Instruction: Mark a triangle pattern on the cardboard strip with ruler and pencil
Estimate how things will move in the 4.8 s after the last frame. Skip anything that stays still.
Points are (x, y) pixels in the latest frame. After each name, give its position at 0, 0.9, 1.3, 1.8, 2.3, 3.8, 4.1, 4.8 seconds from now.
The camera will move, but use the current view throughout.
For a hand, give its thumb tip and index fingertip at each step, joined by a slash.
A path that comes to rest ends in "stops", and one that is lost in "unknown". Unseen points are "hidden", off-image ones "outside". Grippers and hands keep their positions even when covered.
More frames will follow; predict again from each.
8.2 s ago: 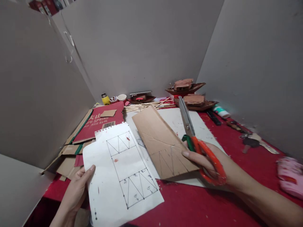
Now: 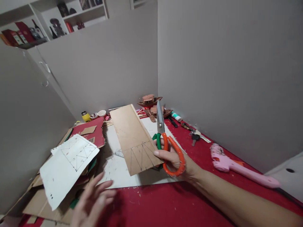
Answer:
brown cardboard strip: (133, 138) (138, 128) (120, 127) (112, 125) (128, 129) (91, 128) (94, 128) (97, 129)
scissors with orange and green handles: (161, 132) (173, 128) (169, 130) (164, 141) (182, 139) (146, 171) (145, 171) (149, 171)
right hand: (154, 151)/(153, 144) (158, 147)/(159, 142) (159, 144)/(156, 143) (169, 149)/(152, 153) (157, 153)/(158, 146) (148, 190)/(139, 176) (147, 188)/(142, 183) (153, 187)/(147, 186)

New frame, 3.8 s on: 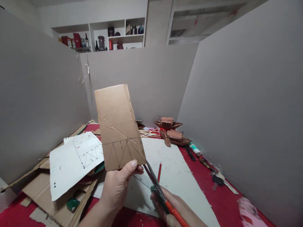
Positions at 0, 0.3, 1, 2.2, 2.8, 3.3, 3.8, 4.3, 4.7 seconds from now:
brown cardboard strip: (118, 127) (121, 129) (123, 131) (124, 131) (129, 132) (130, 132) (131, 131) (131, 136) (130, 134)
scissors with orange and green handles: (161, 194) (162, 194) (164, 195) (165, 193) (164, 191) (165, 191) (168, 188) stops
left hand: (136, 160)/(136, 162) (137, 161)/(138, 163) (135, 158)/(137, 158) (138, 158)/(137, 153) (139, 161)/(142, 170) (141, 164)/(145, 177) (128, 151)/(129, 145) (136, 157)/(136, 153) (136, 157)/(137, 154)
right hand: (165, 217)/(149, 197) (166, 214)/(154, 206) (170, 216)/(157, 213) (170, 206)/(161, 214) (167, 205)/(163, 213) (168, 205)/(166, 223) (169, 200)/(175, 215) (170, 201)/(173, 215) (171, 203)/(179, 214)

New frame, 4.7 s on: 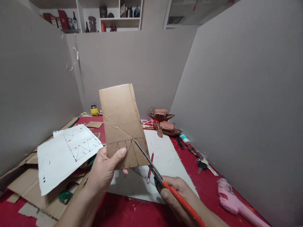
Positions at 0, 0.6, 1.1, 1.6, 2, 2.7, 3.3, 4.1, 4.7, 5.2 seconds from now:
brown cardboard strip: (122, 125) (124, 128) (124, 127) (104, 124) (107, 126) (114, 127) (115, 126) (117, 125) (116, 124) (118, 127)
scissors with orange and green handles: (159, 177) (158, 178) (157, 174) (151, 180) (152, 181) (152, 180) (152, 180) (152, 181) (150, 179) (151, 181)
left hand: (128, 148)/(129, 146) (129, 150)/(130, 147) (121, 143)/(125, 138) (110, 138)/(114, 140) (123, 146)/(124, 147) (127, 148)/(127, 149) (126, 148)/(127, 146) (127, 149)/(126, 149) (129, 150)/(124, 138) (134, 152)/(131, 150)
right hand: (160, 190)/(167, 198) (158, 189)/(165, 200) (161, 188)/(152, 193) (155, 194)/(147, 195) (155, 195)/(144, 192) (155, 195)/(147, 199) unknown

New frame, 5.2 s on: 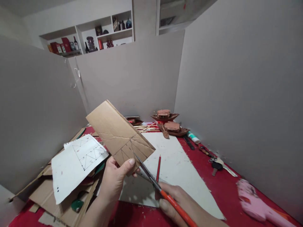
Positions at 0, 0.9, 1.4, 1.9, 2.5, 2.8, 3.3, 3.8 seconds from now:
left hand: (136, 158)/(134, 156) (130, 157)/(132, 160) (136, 160)/(136, 162) (135, 167)/(136, 162) (135, 161)/(135, 158) (133, 159)/(134, 158) (136, 162)/(136, 159) (137, 162)/(136, 160)
right hand: (157, 207)/(154, 205) (158, 198)/(146, 194) (157, 200)/(146, 197) (159, 200)/(145, 192) (157, 202)/(144, 189) (158, 200)/(150, 199) (156, 198)/(156, 205) (158, 201)/(146, 197)

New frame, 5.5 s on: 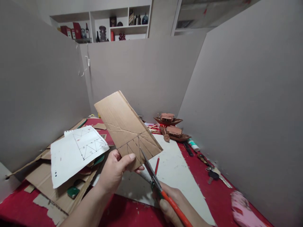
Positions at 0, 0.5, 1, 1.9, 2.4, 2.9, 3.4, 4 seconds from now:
brown cardboard strip: (127, 129) (126, 130) (126, 130) (115, 125) (118, 125) (126, 140) (142, 161) (157, 166)
scissors with orange and green handles: (157, 183) (156, 184) (164, 169) (172, 154) (175, 156) stops
red pencil: (157, 168) (157, 168) (157, 168) (157, 168) (150, 157) (151, 174) (194, 181) (159, 157)
clear plastic ruler: (143, 177) (143, 177) (143, 177) (143, 177) (143, 177) (161, 193) (219, 222) (168, 171)
left hand: (137, 155)/(139, 154) (137, 152)/(138, 154) (142, 157)/(140, 157) (131, 147)/(129, 143) (132, 147)/(127, 143) (133, 166)/(126, 149) (142, 181)/(134, 162) (154, 179)/(142, 158)

